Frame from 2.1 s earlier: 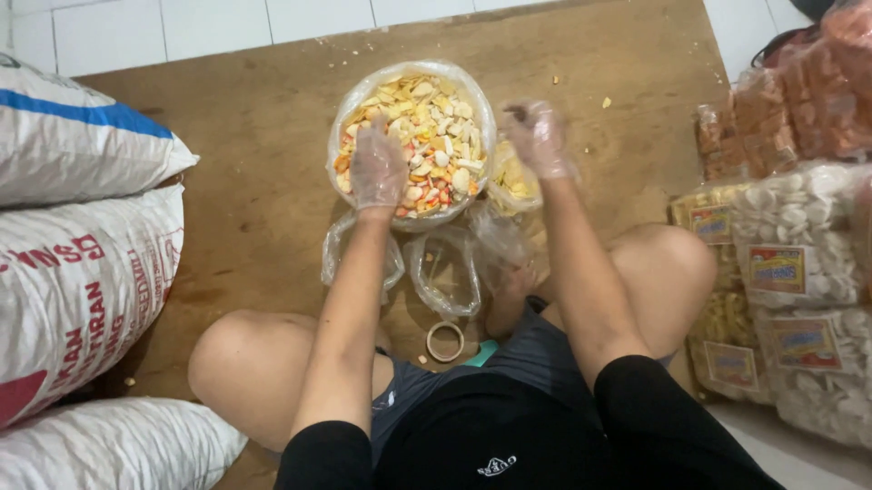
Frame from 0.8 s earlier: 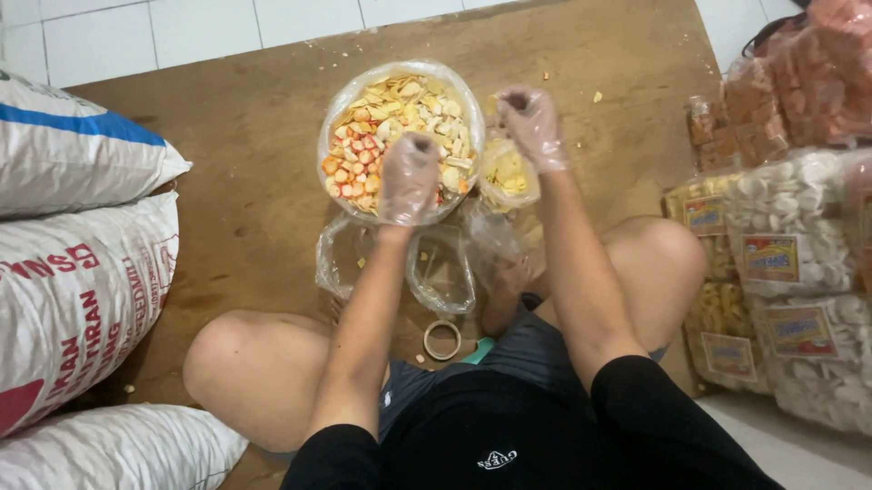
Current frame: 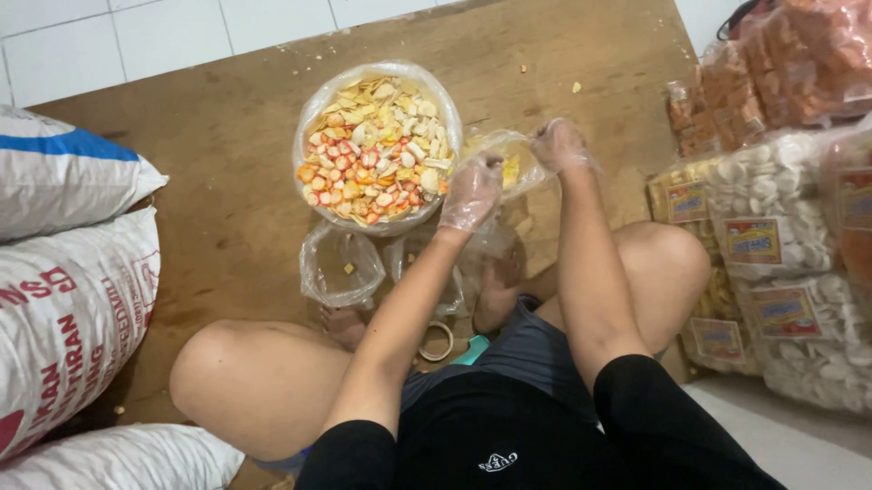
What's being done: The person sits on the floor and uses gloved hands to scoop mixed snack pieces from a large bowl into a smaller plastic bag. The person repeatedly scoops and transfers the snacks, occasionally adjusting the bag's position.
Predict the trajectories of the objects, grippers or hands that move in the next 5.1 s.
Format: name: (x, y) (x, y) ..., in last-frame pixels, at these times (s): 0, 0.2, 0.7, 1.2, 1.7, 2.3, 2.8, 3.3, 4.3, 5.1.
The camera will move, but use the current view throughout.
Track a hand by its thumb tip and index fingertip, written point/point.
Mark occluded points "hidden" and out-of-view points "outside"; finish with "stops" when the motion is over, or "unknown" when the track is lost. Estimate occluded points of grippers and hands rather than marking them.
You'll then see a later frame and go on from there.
left hand: (500, 170)/(505, 165) (487, 173)/(496, 164) (371, 147)/(370, 148) (358, 167)/(349, 156) (363, 174)/(350, 157) (351, 100)/(342, 111) (350, 113)/(355, 113) (375, 127)/(377, 127) (522, 141)/(513, 142) (434, 124)/(433, 124)
right hand: (530, 139)/(533, 139) (524, 141)/(525, 142) (435, 128)/(433, 122) (354, 124)/(354, 103) (356, 122)/(359, 106) (381, 120)/(380, 108) (382, 124)/(379, 111) (394, 108)/(387, 97) (531, 112)/(535, 130) (450, 110)/(448, 105)

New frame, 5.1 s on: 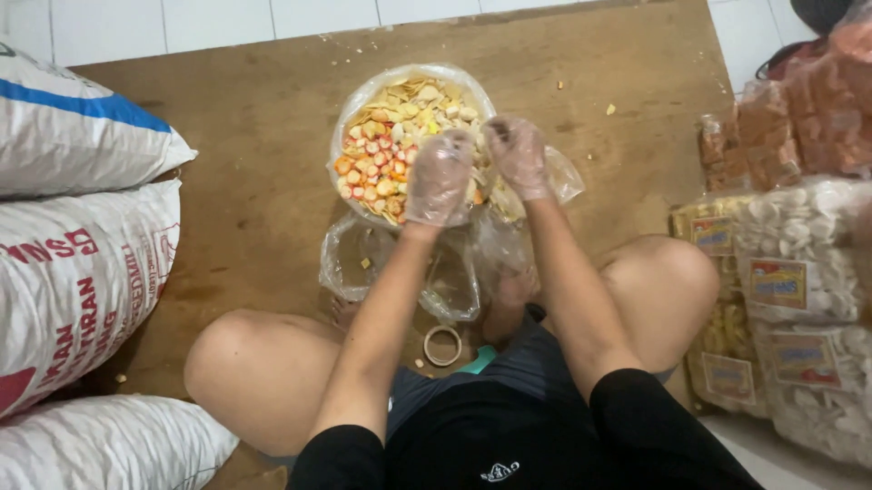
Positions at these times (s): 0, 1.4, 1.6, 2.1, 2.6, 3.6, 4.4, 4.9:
handful of yellow chips: hidden hidden hidden hidden hidden (447, 130) (581, 136) hidden
left hand: (476, 145)/(474, 143) (402, 141)/(391, 134) (403, 142)/(392, 135) (382, 129)/(385, 131) (380, 135)/(380, 137) (389, 136)/(388, 106) (541, 157)/(539, 158) (549, 197)/(544, 195)
right hand: (489, 129)/(487, 123) (418, 154)/(419, 136) (419, 150)/(418, 132) (423, 149)/(419, 135) (426, 151)/(422, 134) (437, 129)/(436, 108) (581, 139)/(577, 120) (565, 162)/(563, 143)

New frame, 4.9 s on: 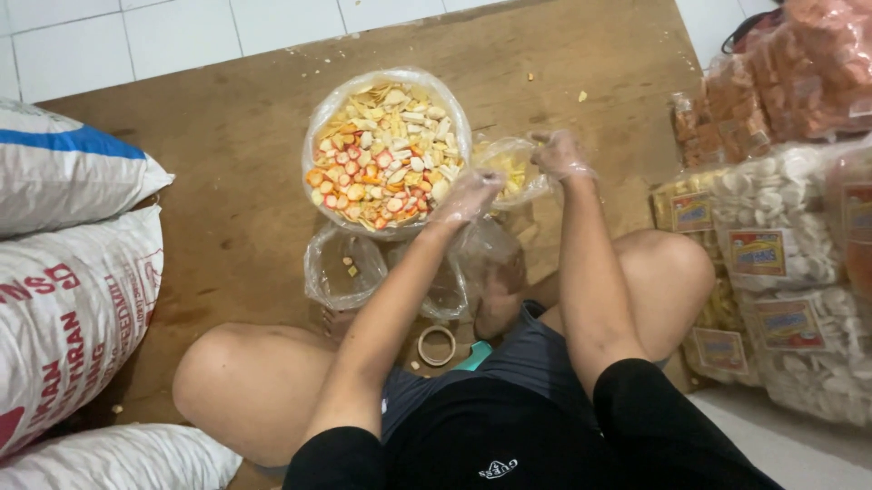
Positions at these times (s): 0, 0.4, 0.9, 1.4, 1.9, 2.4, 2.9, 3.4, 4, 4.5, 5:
small clear plastic bag of yellow chips: (512, 170) (501, 170) (498, 171) (498, 171) (498, 171) (498, 171) (498, 171) (505, 170) (490, 171) stops
left hand: (515, 191)/(513, 189) (447, 172)/(456, 169) (357, 157)/(359, 158) (363, 163)/(358, 160) (374, 167)/(373, 158) (371, 156)/(363, 155) (404, 152)/(408, 154) (509, 183)/(501, 172) (307, 152)/(304, 140) (309, 192)/(284, 181) (345, 171)/(314, 152)
right hand: (535, 153)/(532, 135) (523, 148)/(522, 131) (422, 137)/(420, 128) (383, 143)/(378, 132) (399, 131)/(384, 125) (409, 125)/(411, 125) (449, 110)/(450, 100) (530, 149)/(530, 148) (375, 195)/(374, 160) (353, 230)/(333, 203) (356, 193)/(347, 167)

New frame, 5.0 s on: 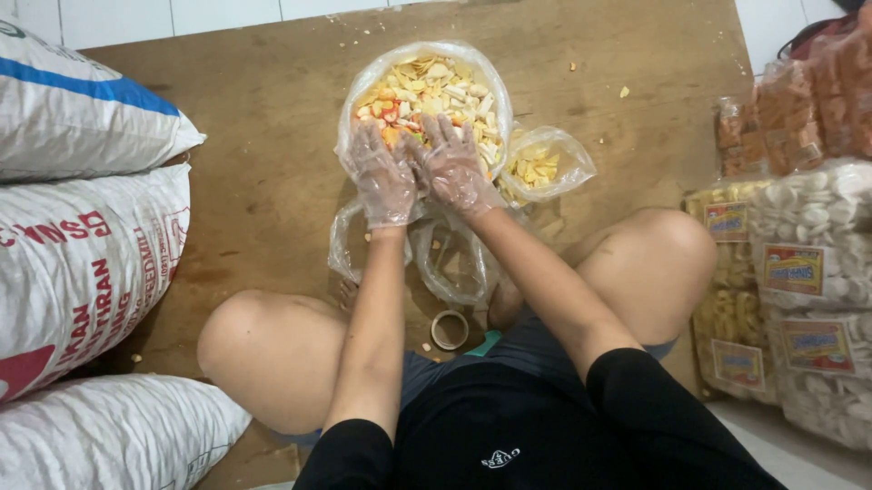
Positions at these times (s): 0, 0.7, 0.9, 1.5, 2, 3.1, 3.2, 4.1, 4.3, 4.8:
pale cracker piece: hidden hidden hidden hidden hidden (483, 159) (474, 170) (455, 222) (450, 234) (450, 234)
left hand: (402, 145)/(373, 123) (408, 125)/(378, 106) (410, 127)/(380, 105) (406, 124)/(386, 104) (412, 128)/(399, 116) (430, 137)/(400, 113) (431, 137)/(399, 112) (428, 142)/(400, 111) (427, 143)/(401, 113) (481, 168)/(467, 171)
right hand: (409, 169)/(403, 141) (408, 134)/(404, 105) (414, 133)/(414, 101) (449, 164)/(452, 144) (439, 188)/(446, 172) (483, 159)/(496, 144) (472, 169)/(486, 150) (465, 237)/(471, 225) (466, 208)/(472, 203) (480, 150)/(492, 146)

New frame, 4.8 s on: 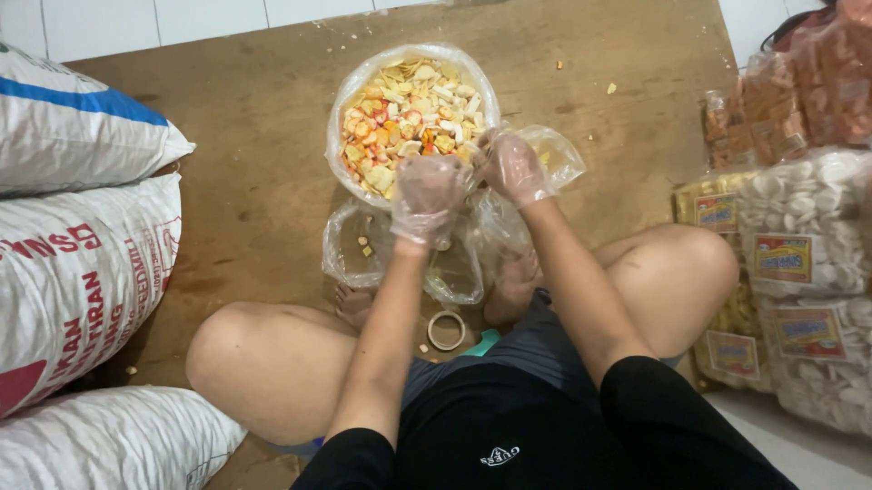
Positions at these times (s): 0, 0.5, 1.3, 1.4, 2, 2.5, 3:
left hand: (467, 178)/(453, 181) (450, 193)/(449, 191) (464, 195)/(455, 195) (470, 211)/(457, 214) (407, 191)/(406, 201) (408, 164)/(411, 150) (398, 166)/(406, 160)
right hand: (466, 160)/(477, 155) (481, 155)/(483, 148) (486, 139)/(488, 135) (488, 142)/(490, 138) (457, 227)/(462, 229) (426, 172)/(423, 166) (431, 160)/(429, 152)

